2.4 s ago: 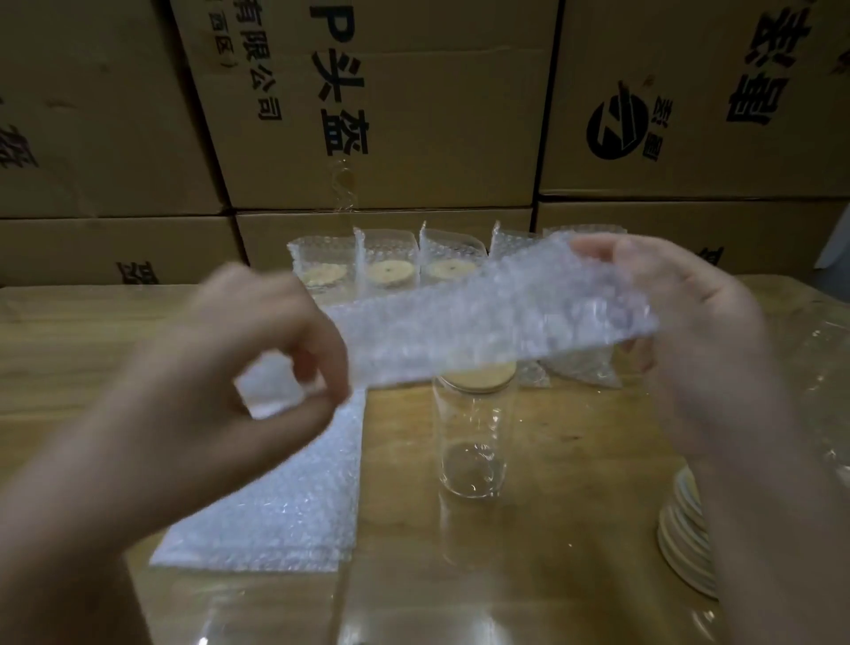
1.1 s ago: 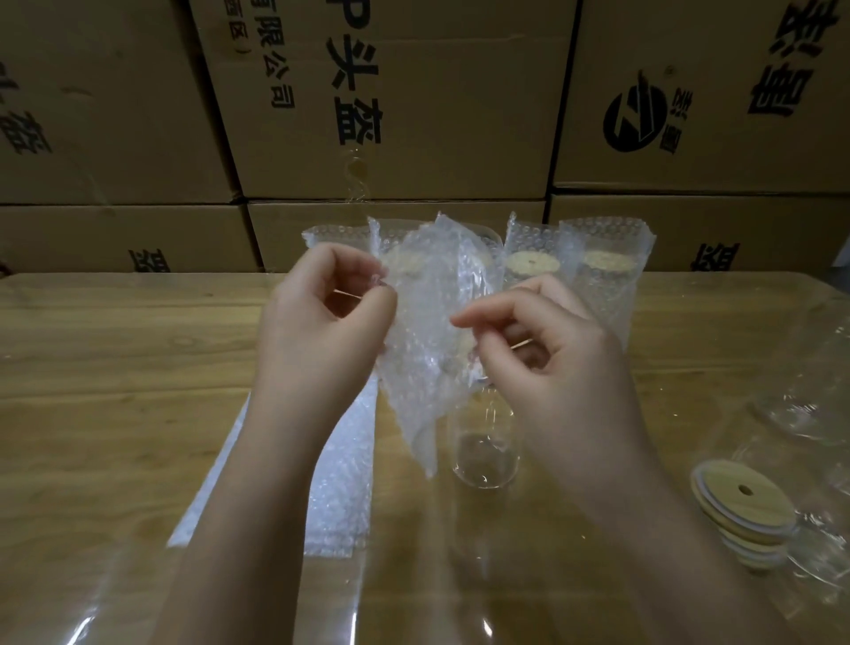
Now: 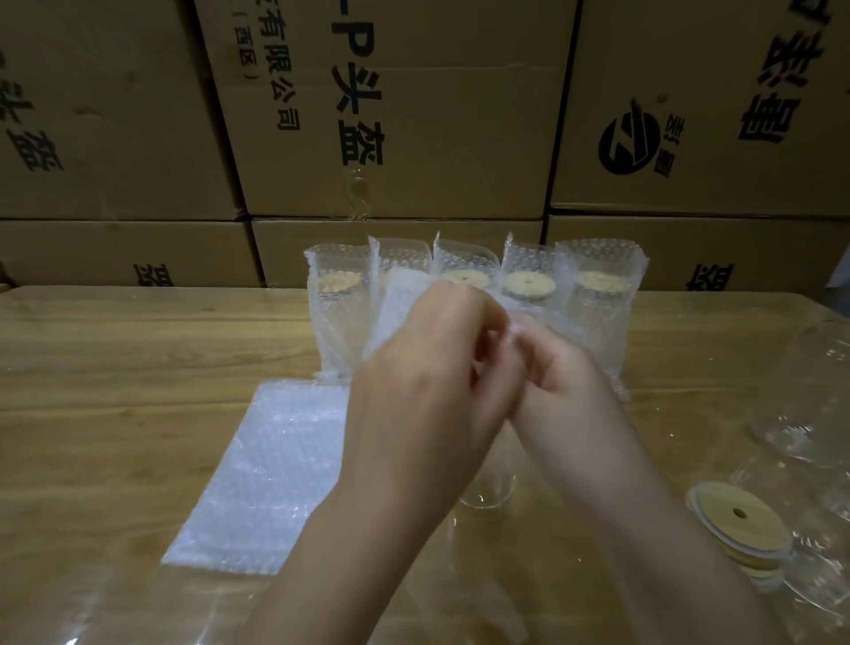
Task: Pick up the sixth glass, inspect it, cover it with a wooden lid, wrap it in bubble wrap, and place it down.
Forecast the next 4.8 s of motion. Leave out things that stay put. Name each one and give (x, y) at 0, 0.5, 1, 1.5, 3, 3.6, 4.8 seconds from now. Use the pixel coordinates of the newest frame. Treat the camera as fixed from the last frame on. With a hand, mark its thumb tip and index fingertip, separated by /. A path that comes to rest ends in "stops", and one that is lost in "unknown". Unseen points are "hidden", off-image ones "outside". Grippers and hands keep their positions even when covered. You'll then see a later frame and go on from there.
bubble wrap bag: (398, 303) (407, 341) (415, 373) (421, 400) (447, 400) (451, 379) (477, 445)
clear glass with wooden lid: (489, 479) (489, 479) (489, 479) (489, 479) (553, 295) (528, 344) (484, 421)

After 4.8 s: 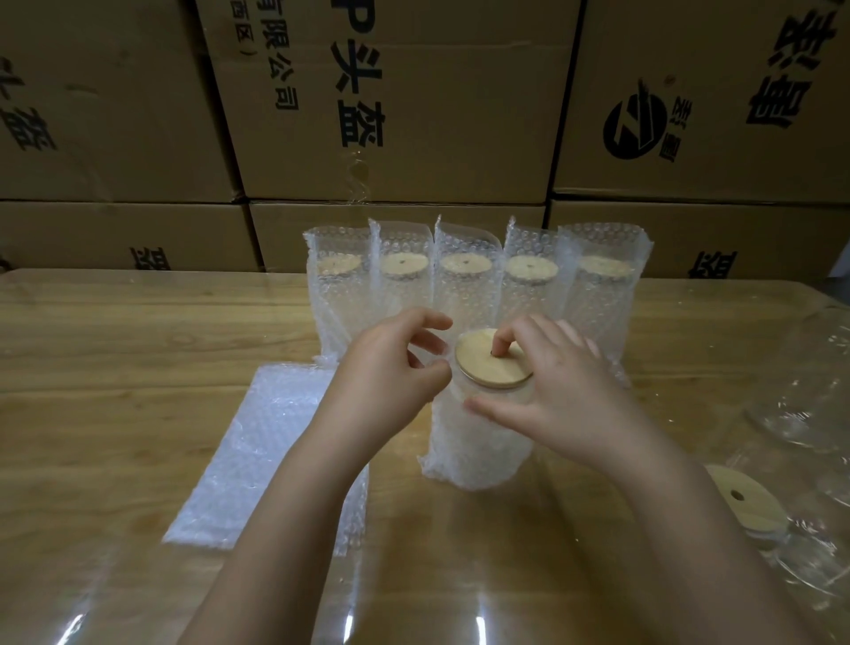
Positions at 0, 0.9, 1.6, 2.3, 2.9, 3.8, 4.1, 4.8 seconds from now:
bubble wrap bag: (478, 426) (489, 399) (472, 383) (473, 397) (463, 399) (466, 394) (463, 396) (477, 398)
clear glass with wooden lid: (486, 402) (494, 402) (470, 395) (472, 399) (462, 402) (463, 405) (460, 403) (478, 390)
left hand: (443, 359)/(458, 320) (419, 342)/(402, 374) (445, 354)/(450, 342) (399, 327)/(396, 334) (387, 307)/(391, 310) (360, 322)/(388, 297) (439, 450)/(442, 372) (450, 424)/(453, 356)
right hand: (462, 401)/(486, 357) (571, 316)/(562, 329) (565, 344)/(508, 327) (539, 329)/(541, 333) (536, 325)/(540, 326) (535, 338)/(543, 277) (458, 447)/(458, 355) (456, 437)/(481, 314)

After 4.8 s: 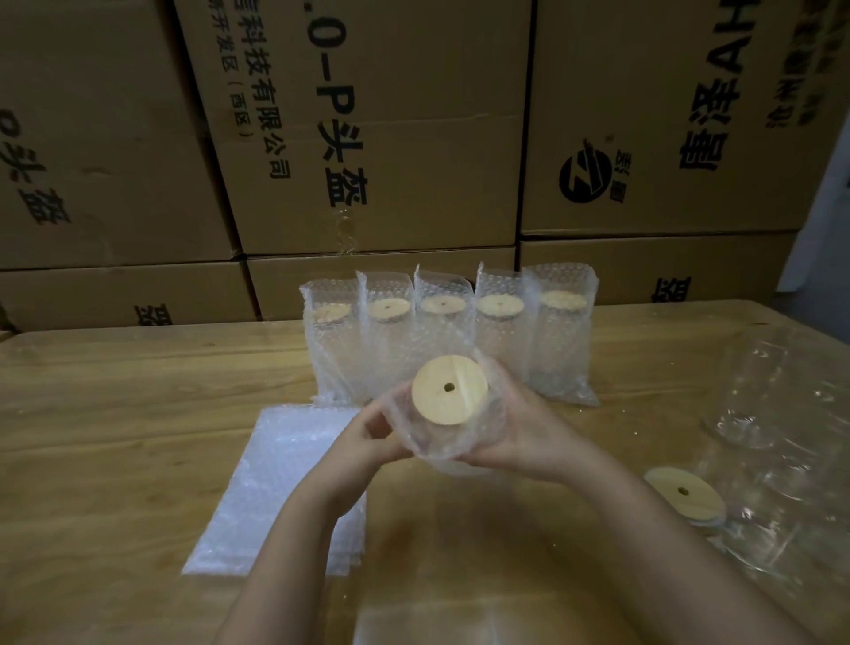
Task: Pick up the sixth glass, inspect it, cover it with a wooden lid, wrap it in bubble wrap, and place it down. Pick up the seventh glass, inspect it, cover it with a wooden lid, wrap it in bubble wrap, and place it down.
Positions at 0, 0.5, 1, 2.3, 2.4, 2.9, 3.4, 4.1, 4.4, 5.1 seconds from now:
bubble wrap bag: (449, 419) (571, 382) (580, 369) (586, 376) stops
clear glass with wooden lid: (450, 412) (567, 387) (577, 373) stops
clear glass: (766, 516) (766, 516) (766, 516) (766, 516) (766, 516) (749, 463) (494, 394) (429, 428) (424, 416) (446, 440)
left hand: (433, 446)/(434, 387) (429, 468)/(440, 454) (439, 473)/(448, 458) (421, 476)/(437, 472) (421, 476)/(437, 472) (422, 475)/(439, 471) (415, 425)/(453, 425) (378, 422)/(430, 440) (363, 428)/(406, 436) (377, 433)/(425, 443)
right hand: (437, 455)/(451, 350) (542, 381)/(580, 332) (552, 362)/(597, 325) (685, 398)/(692, 365) (707, 404)/(722, 368) (755, 449)/(693, 379) (515, 378)/(487, 358) (442, 430)/(471, 370) (447, 419)/(464, 367) (455, 412)/(456, 350)

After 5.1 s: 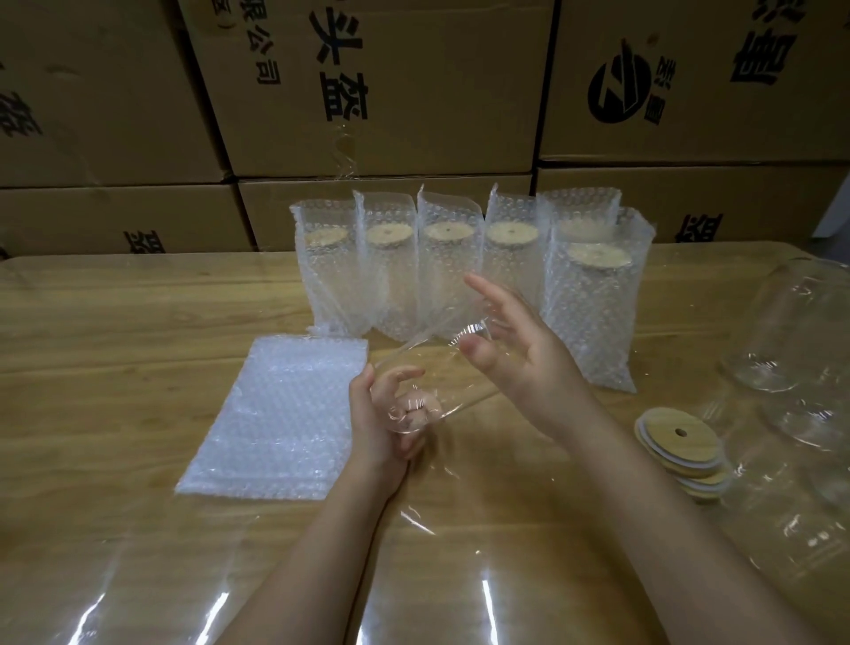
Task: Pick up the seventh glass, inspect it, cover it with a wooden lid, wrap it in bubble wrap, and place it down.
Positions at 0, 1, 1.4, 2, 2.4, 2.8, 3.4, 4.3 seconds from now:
clear glass: (445, 372) (453, 371) (416, 348) (465, 361) (454, 372) (403, 361) (443, 367) (426, 380)
left hand: (372, 363)/(424, 375) (380, 357)/(434, 361) (359, 363)/(420, 370) (400, 365)/(423, 345) (449, 364)/(432, 322) (380, 355)/(430, 352) (417, 351)/(432, 322) (436, 362)/(437, 331)
right hand: (455, 338)/(459, 273) (445, 341)/(448, 338) (423, 354)/(440, 273) (494, 316)/(505, 310) (458, 347)/(490, 305) (398, 430)/(379, 392) (438, 361)/(439, 306) (434, 377)/(421, 339)

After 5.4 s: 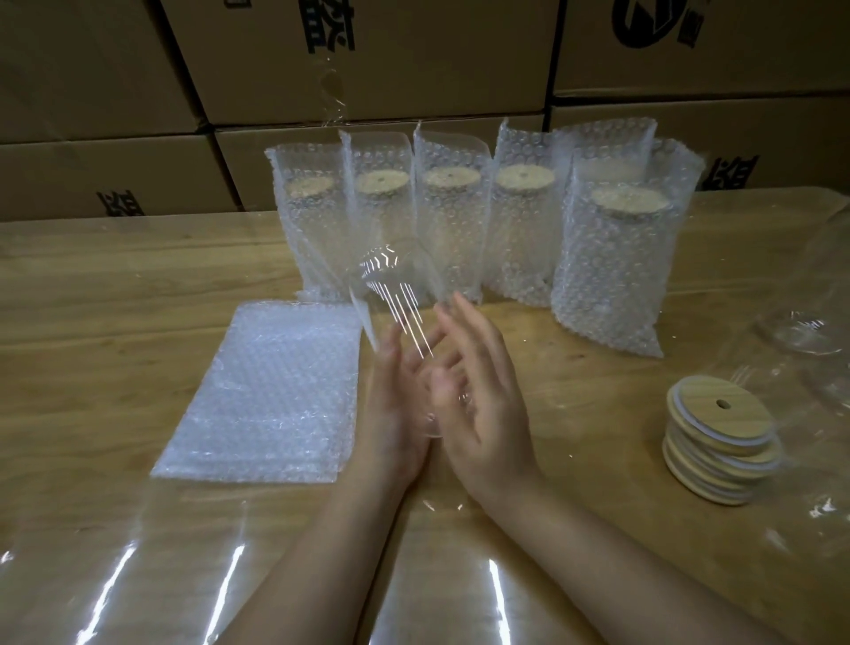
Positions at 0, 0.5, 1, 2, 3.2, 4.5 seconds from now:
clear glass: (414, 335) (463, 325) (489, 366) (447, 336) (482, 366) (482, 349)
left hand: (414, 318)/(448, 303) (505, 374)/(413, 290) (536, 399)/(472, 311) (505, 382)/(430, 297) (496, 377)/(445, 304) (526, 387)/(430, 290)
right hand: (437, 363)/(436, 306) (465, 341)/(429, 353) (497, 312)/(472, 323) (493, 311)/(454, 326) (474, 328)/(458, 306) (519, 268)/(466, 269)

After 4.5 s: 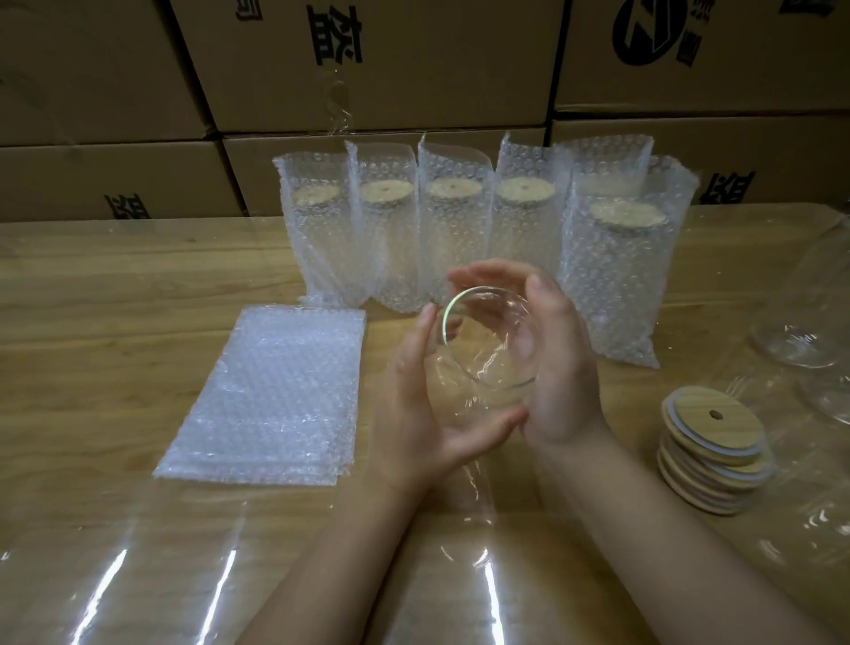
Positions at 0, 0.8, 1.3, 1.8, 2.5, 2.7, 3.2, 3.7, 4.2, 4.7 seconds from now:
clear glass: (481, 356) (497, 369) (454, 356) (454, 352) (465, 351) (464, 350) (463, 360) stops
round wooden lid: (716, 420) (716, 420) (716, 420) (718, 410) (582, 229) (516, 251) (464, 286) (467, 290) (476, 288) (480, 287)
left hand: (523, 394)/(431, 298) (528, 407)/(439, 289) (499, 380)/(402, 291) (488, 384)/(412, 297) (506, 385)/(423, 295) (503, 384)/(424, 297) (496, 378)/(430, 302) (482, 371)/(429, 304) (499, 321)/(446, 258) (513, 296)/(497, 271)
right hand: (517, 279)/(467, 279) (458, 359)/(449, 387) (556, 373)/(562, 332) (658, 429)/(658, 380) (530, 248)/(543, 193) (476, 278)/(497, 215) (464, 315)/(463, 289) (449, 338)/(469, 282) (428, 396)/(466, 311) (428, 397)/(462, 313)

